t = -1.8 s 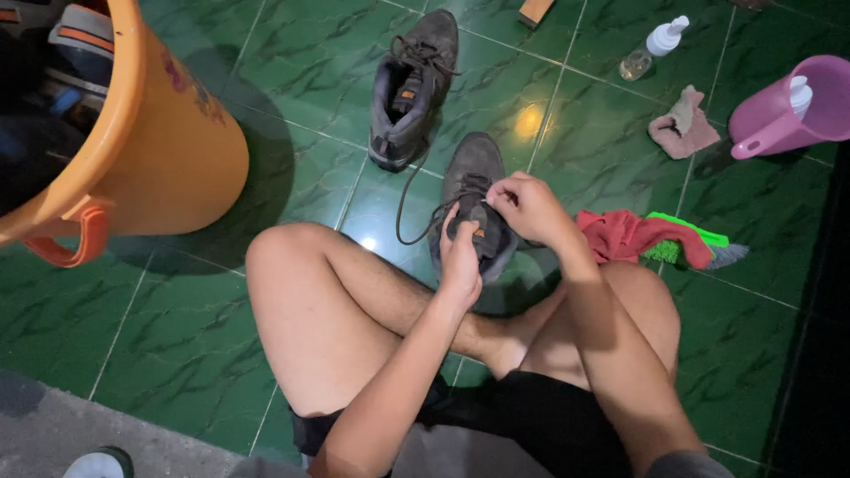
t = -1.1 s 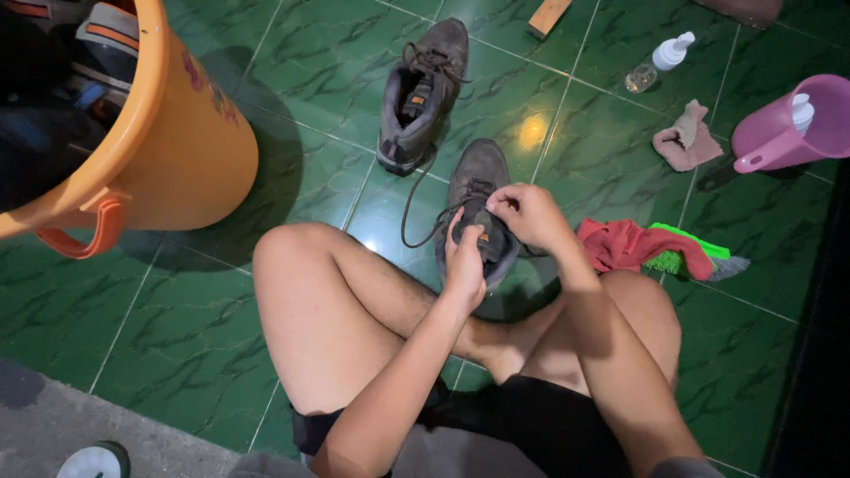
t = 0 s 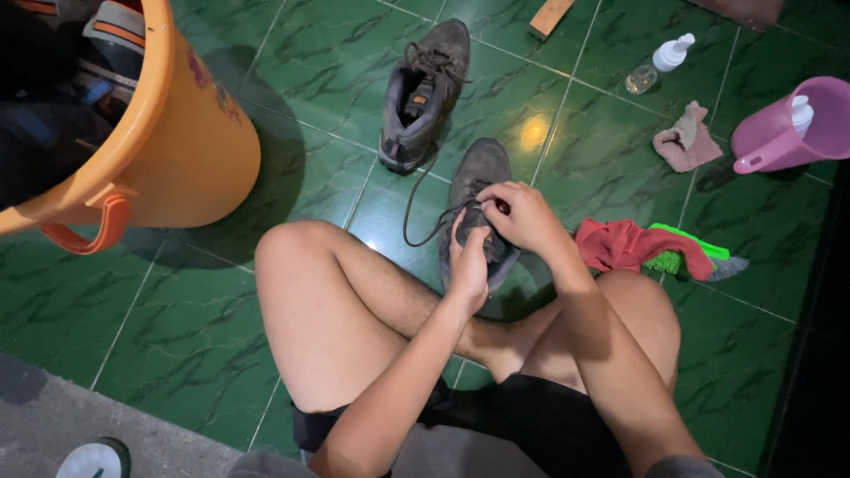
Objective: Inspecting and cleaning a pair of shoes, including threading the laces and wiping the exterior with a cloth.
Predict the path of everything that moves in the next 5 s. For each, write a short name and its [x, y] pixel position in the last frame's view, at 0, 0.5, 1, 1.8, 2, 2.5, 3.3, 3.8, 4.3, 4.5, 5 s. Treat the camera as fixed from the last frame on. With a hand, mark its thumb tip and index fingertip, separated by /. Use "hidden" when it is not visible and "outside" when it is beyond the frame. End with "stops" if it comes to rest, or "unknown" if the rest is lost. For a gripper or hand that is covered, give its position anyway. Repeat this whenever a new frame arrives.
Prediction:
grey suede hiking shoe: [479, 212] [482, 214] [483, 213] [485, 215] [487, 218] [486, 226] [485, 234] stops
dark brown shoelace: [456, 208] [461, 207] [493, 193] [565, 227] [572, 240] [483, 213] [461, 221] [463, 217] stops
left hand: [490, 221]/[470, 202] [488, 224]/[470, 205] [487, 223]/[469, 204] [482, 231]/[476, 208] [483, 232]/[477, 209] [495, 252]/[495, 273] [456, 243]/[457, 209] [456, 239]/[464, 209] [455, 236]/[458, 209] [456, 239]/[458, 211] [457, 240]/[463, 214]
right hand: [489, 209]/[482, 202] [485, 199]/[480, 194] [534, 136]/[531, 128] outside/[849, 266] outside [493, 176]/[484, 164] [473, 222]/[464, 224] [480, 220]/[473, 220] [482, 216]/[475, 205] [479, 213]/[472, 211] [477, 215]/[470, 213]

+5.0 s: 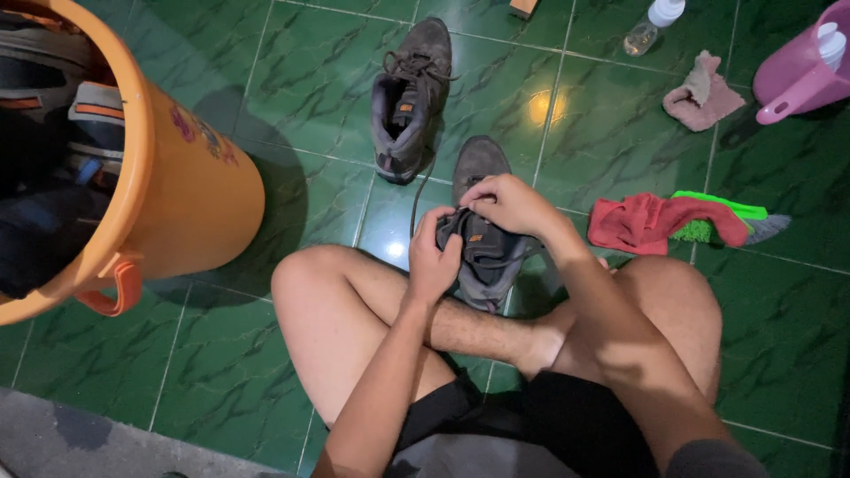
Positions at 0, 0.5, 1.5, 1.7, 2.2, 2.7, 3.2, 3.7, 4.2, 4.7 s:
left hand: [455, 237]/[456, 211] [455, 236]/[454, 214] [455, 236]/[448, 217] [452, 236]/[457, 210] [453, 235]/[446, 202] [454, 235]/[454, 209] [452, 234]/[453, 210] [448, 235]/[449, 207] [438, 207]/[449, 207] [454, 208]/[452, 209]

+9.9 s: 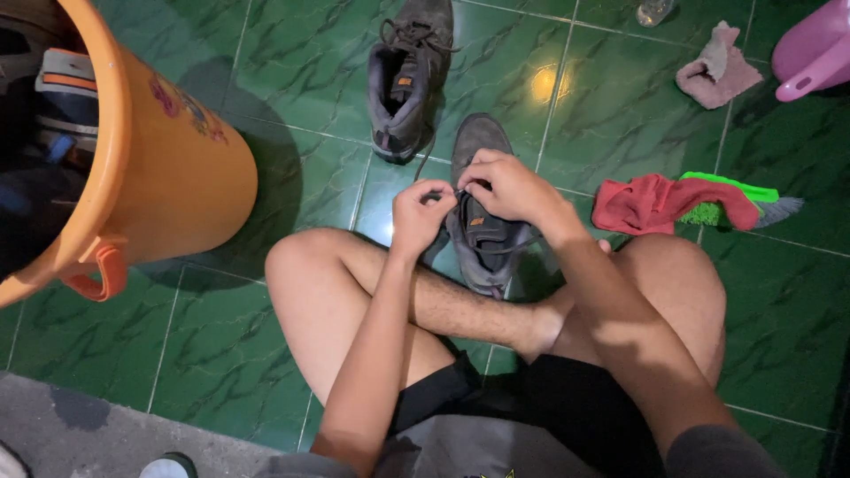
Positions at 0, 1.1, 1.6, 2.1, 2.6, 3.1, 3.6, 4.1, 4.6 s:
dark brown shoelace: [458, 194] [452, 194] [452, 199] [448, 191] [466, 194] [436, 193] [396, 195] [376, 211] [379, 226]
left hand: [451, 200]/[452, 195] [439, 208]/[448, 197] [469, 230]/[450, 220] [459, 217]/[449, 183] [449, 197]/[452, 206] [409, 188]/[411, 198] [220, 194]/[235, 214] [95, 240]/[104, 241] [170, 236]/[179, 264]
right hand: [471, 190]/[470, 192] [463, 191]/[456, 191] [458, 194]/[458, 194] [464, 187]/[451, 178] [523, 225]/[516, 195] [472, 235]/[474, 145] [475, 240]/[470, 168] [473, 237]/[470, 172] [506, 184]/[497, 164]

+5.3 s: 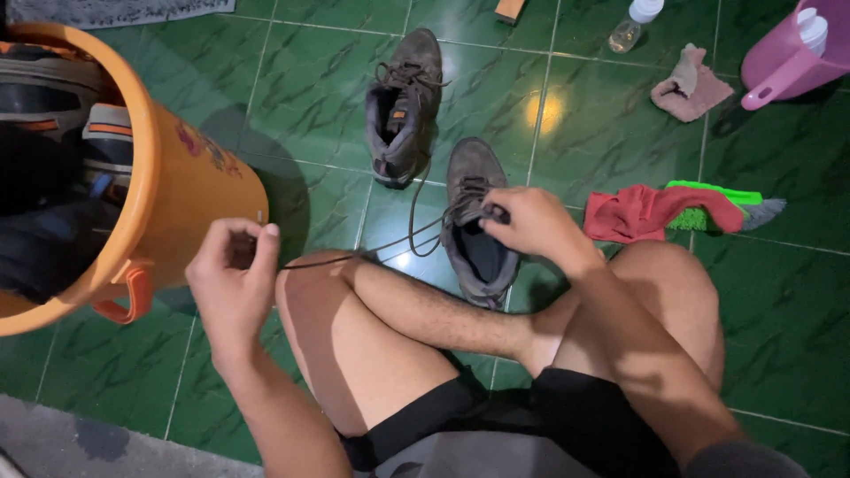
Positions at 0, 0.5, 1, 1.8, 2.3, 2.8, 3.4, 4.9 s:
grey suede hiking shoe: [479, 223] [479, 223] [478, 220] [480, 222] [476, 223] [478, 227] [485, 228] [492, 199]
dark brown shoelace: [398, 240] [427, 229] [431, 218] [396, 202] [378, 206] [420, 236] [470, 209] [483, 176]
left hand: [267, 232]/[263, 238] [365, 211]/[362, 197] [454, 206]/[447, 216] [287, 200]/[292, 216] [112, 200]/[146, 176] [401, 142]/[395, 137] [475, 214]/[479, 205] [479, 178]/[476, 182]
right hand: [489, 229]/[488, 212] [496, 208]/[497, 204] [475, 223]/[482, 214] [481, 209]/[481, 203] [476, 209]/[479, 206] [479, 216]/[477, 209] [484, 212]/[483, 209] [496, 180]/[496, 179]

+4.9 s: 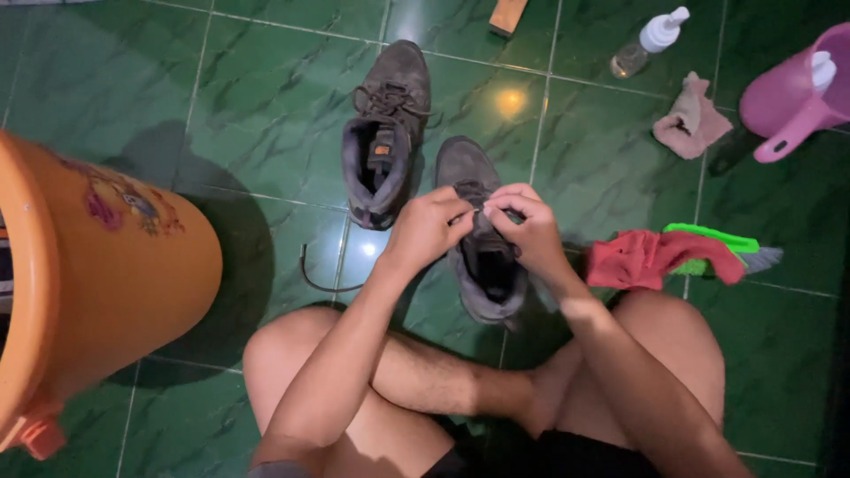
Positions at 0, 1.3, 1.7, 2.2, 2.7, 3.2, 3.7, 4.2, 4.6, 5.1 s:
grey suede hiking shoe: [481, 231] [481, 233] [479, 238] [483, 242] [474, 253] [468, 264] [466, 252] [467, 258] stops
dark brown shoelace: [475, 212] [473, 208] [469, 207] [480, 210] [481, 208] [444, 230] [447, 215] [484, 216] [494, 217] [511, 229]
left hand: [472, 217]/[467, 221] [469, 213]/[472, 205] [462, 208]/[462, 201] [469, 234]/[448, 179] [454, 266]/[432, 217] [478, 305]/[431, 252] [469, 296]/[408, 244] [466, 300]/[397, 235] [472, 302]/[396, 232] [468, 298]/[428, 271]
right hand: [487, 212]/[487, 210] [489, 212]/[485, 207] [487, 217]/[481, 212] [496, 213]/[491, 212] [580, 204]/[571, 201] [474, 227]/[475, 223] [494, 216]/[489, 230] [601, 174]/[589, 193] [679, 178]/[664, 200] [771, 212]/[750, 237]

